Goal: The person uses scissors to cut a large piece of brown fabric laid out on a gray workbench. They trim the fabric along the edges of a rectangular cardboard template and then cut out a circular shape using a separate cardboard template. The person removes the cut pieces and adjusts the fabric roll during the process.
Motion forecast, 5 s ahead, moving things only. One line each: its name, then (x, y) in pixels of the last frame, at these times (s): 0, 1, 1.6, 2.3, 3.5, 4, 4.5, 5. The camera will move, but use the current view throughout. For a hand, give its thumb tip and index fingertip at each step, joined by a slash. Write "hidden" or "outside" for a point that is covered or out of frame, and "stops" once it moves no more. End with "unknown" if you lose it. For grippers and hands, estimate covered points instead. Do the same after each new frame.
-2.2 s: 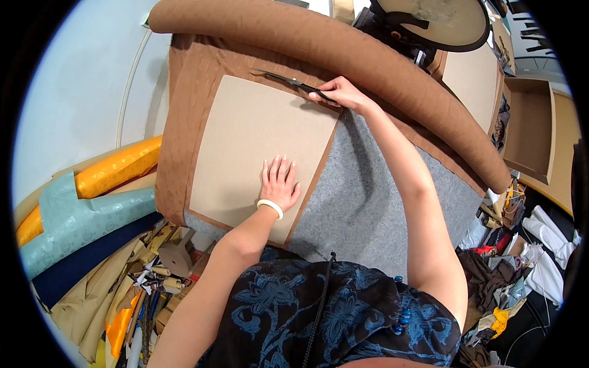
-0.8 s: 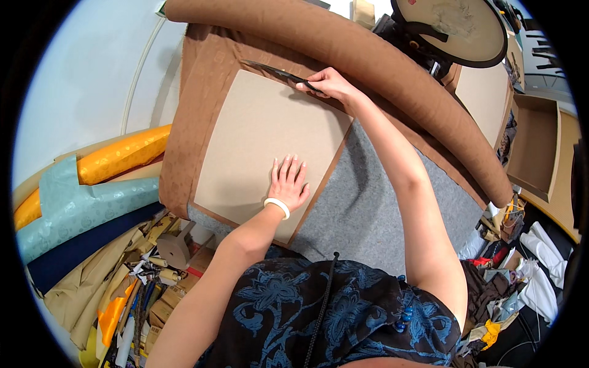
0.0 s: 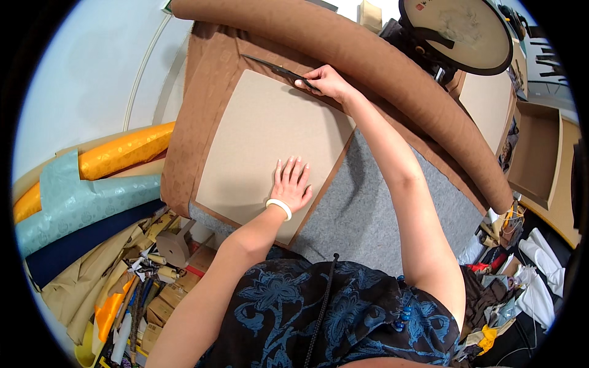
black tailor scissors: (285, 73) (225, 113) (206, 100) (208, 97) (342, 218) (344, 237) stops
rectangular cardboard sheet: (271, 147) (271, 147) (271, 147) (271, 147) (271, 147) (269, 146) (268, 185) (496, 244)
rectangular brown fabric piece: hidden hidden (244, 223) (244, 223) (244, 223) (238, 210) (236, 240) (416, 318)
left hand: (310, 187)/(307, 165) (202, 88)/(191, 86) (195, 84)/(190, 89) (196, 84)/(191, 89) (214, 144)/(210, 137) (202, 174)/(195, 175) (181, 198)/(175, 181) (492, 156)/(472, 155)
right hand: (295, 84)/(297, 86) (237, 131)/(236, 137) (214, 111)/(212, 122) (215, 106)/(210, 113) (324, 221)/(333, 225) (291, 214)/(303, 217) (305, 252)/(319, 240) (519, 316)/(510, 315)

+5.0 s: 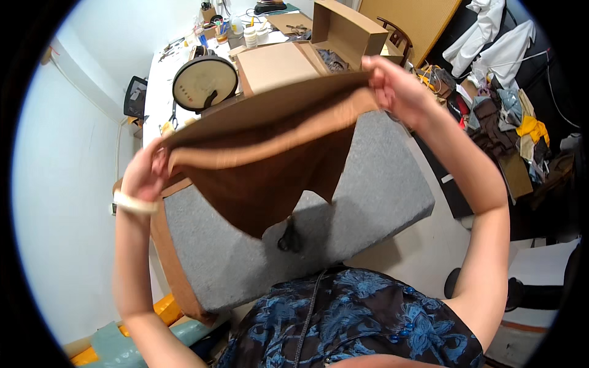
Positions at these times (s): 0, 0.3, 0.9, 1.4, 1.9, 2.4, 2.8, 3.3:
black tailor scissors: (290, 232) (290, 232) (290, 232) (290, 232) (267, 227) stops
rectangular cardboard sheet: (267, 109) (260, 7) (262, 74) stops
rectangular brown fabric piece: (267, 175) (289, 38) (246, 71) (238, 153) stops
left hand: (167, 129)/(175, 132) (205, 18)/(210, 20) (240, 104)/(239, 101) (213, 256)/(208, 251) (195, 304)/(189, 301) (234, 307)/(235, 309) (214, 301)/(212, 303) (205, 320)/(205, 317)
right hand: (364, 65)/(366, 78) outside (311, 82)/(311, 79) (331, 176)/(330, 174) (269, 243)/(275, 236) (262, 252)/(262, 244) (231, 290)/(235, 284) (233, 299)/(235, 297)

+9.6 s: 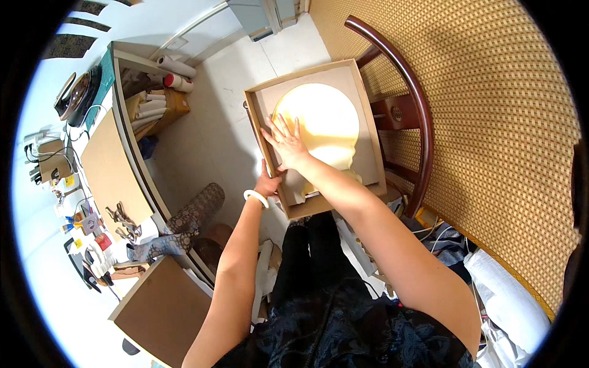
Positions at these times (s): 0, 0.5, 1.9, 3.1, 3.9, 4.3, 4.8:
cardboard template with circular cutout: (308, 80) (306, 82) outside outside outside outside (219, 364)
left hand: (279, 179)/(274, 162) (279, 183)/(274, 163) outside outside outside outside (225, 363)/(222, 361)
right hand: (282, 171)/(263, 131) (278, 158)/(274, 132) (250, 354)/(245, 353) outside outside/(262, 367) outside outside/(252, 367)

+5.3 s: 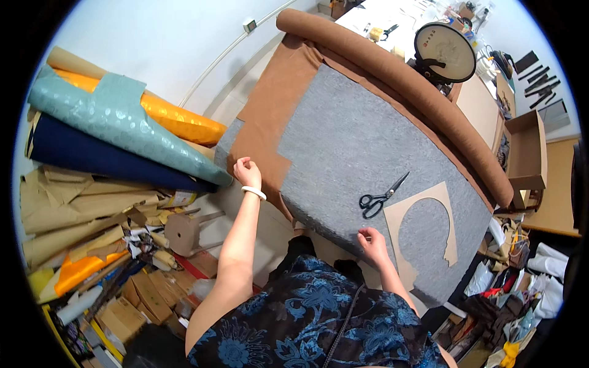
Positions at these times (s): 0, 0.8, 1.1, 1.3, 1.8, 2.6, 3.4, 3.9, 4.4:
black tailor scissors: (386, 196) (386, 196) (386, 196) (386, 196) (386, 196) (388, 190) (389, 166) stops
roll of brown fabric: (421, 90) (421, 90) (421, 90) (421, 90) (421, 90) (421, 90) (421, 90) (421, 90) (419, 126)
left hand: (251, 162)/(248, 160) (250, 104)/(249, 110) (233, 95)/(235, 98) (231, 92)/(230, 96) (231, 93)/(231, 100) (287, 165)/(290, 157) (344, 136)/(342, 132) (358, 100)/(352, 108) (359, 83)/(359, 87)
right hand: (359, 236)/(360, 233) (286, 147)/(294, 149) (280, 136)/(283, 142) (276, 139)/(280, 144) (270, 140)/(276, 145) (357, 192)/(375, 198) (440, 230)/(440, 231) (475, 198)/(470, 199) (475, 192)/(471, 193)

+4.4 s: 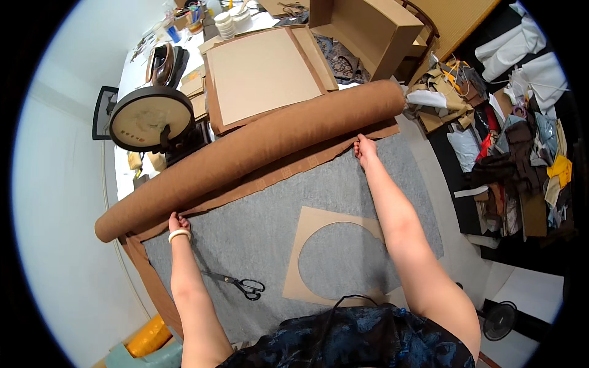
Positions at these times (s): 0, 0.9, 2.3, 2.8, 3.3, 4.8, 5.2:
roll of brown fabric: (253, 147) (257, 163) (264, 219) (250, 182) (246, 169) (252, 162) (250, 156)
left hand: (174, 209)/(176, 214) (180, 251)/(187, 255) (166, 260)/(156, 265) (146, 242)/(143, 237) (157, 278)/(162, 273) (152, 271)/(161, 279) (152, 291)/(158, 296)
right hand: (358, 133)/(356, 139) (382, 160)/(379, 170) (365, 182)/(368, 164) (349, 121)/(351, 113) (411, 181)/(413, 191) (409, 177)/(407, 178) (426, 192)/(426, 190)

